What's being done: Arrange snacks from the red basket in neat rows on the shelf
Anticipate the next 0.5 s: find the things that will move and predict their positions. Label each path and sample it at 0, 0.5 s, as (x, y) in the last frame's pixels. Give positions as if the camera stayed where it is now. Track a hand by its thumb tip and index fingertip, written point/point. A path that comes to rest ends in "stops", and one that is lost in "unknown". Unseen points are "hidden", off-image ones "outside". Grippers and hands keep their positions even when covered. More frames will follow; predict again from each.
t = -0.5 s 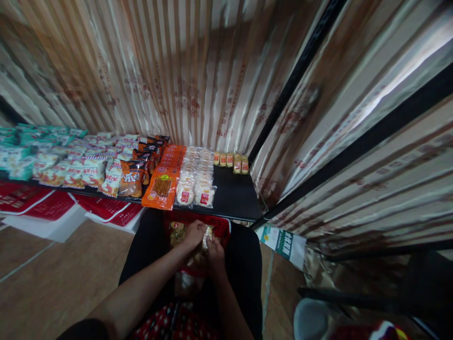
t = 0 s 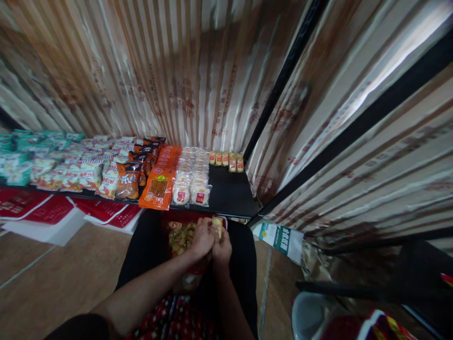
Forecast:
small yellow snack packet with red label: (217, 228) (222, 214)
left hand: (212, 224)/(214, 222) (223, 215)/(223, 211)

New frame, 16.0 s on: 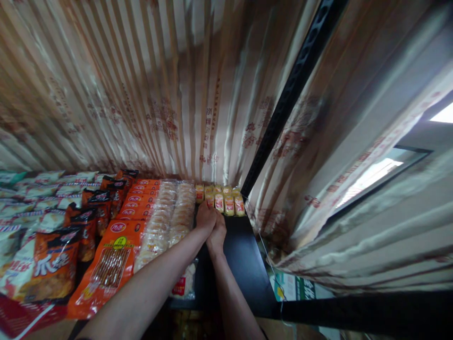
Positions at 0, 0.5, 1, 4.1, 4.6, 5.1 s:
right hand: (210, 219)/(212, 210) (213, 222)/(214, 209) (219, 222)/(219, 207) outside outside unknown

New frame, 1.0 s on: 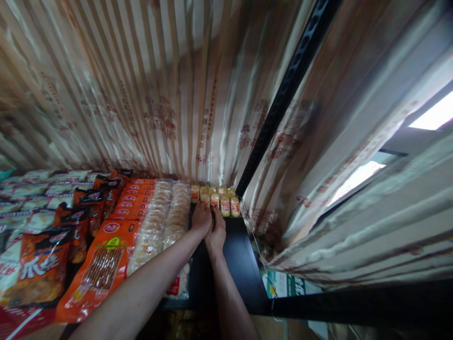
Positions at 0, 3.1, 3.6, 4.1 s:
left hand: (207, 206)/(211, 204) outside outside outside
right hand: (213, 221)/(214, 207) outside outside unknown

